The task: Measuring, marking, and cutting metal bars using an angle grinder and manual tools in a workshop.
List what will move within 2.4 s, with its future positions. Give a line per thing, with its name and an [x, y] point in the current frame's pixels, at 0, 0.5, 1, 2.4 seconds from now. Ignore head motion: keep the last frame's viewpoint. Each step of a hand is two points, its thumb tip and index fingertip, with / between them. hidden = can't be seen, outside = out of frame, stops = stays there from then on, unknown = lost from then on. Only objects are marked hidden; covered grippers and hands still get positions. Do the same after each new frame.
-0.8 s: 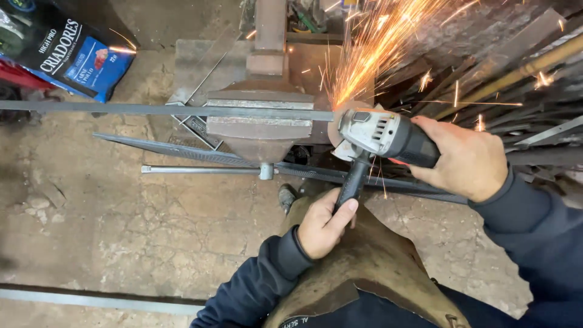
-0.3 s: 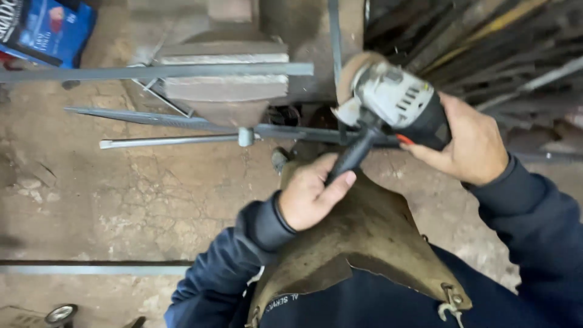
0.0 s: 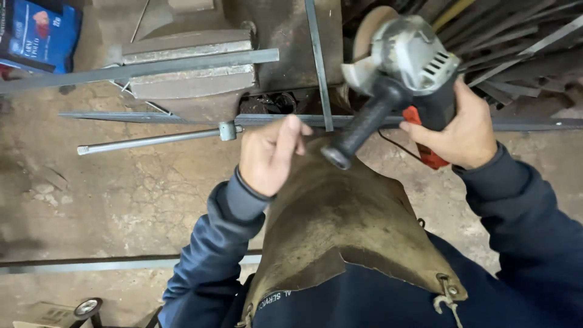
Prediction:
red and silver angle grinder: [421, 77] [459, 91] [426, 66] [275, 77]
short flat metal bar: [318, 59] [320, 46] [305, 72] [203, 278]
left hand: [300, 121]/[309, 139] [328, 108]/[328, 118] [304, 142]/[304, 156] [252, 292]/[263, 295]
right hand: [405, 127]/[427, 81] [441, 131]/[456, 94] [414, 107]/[420, 73] [238, 84]/[243, 73]

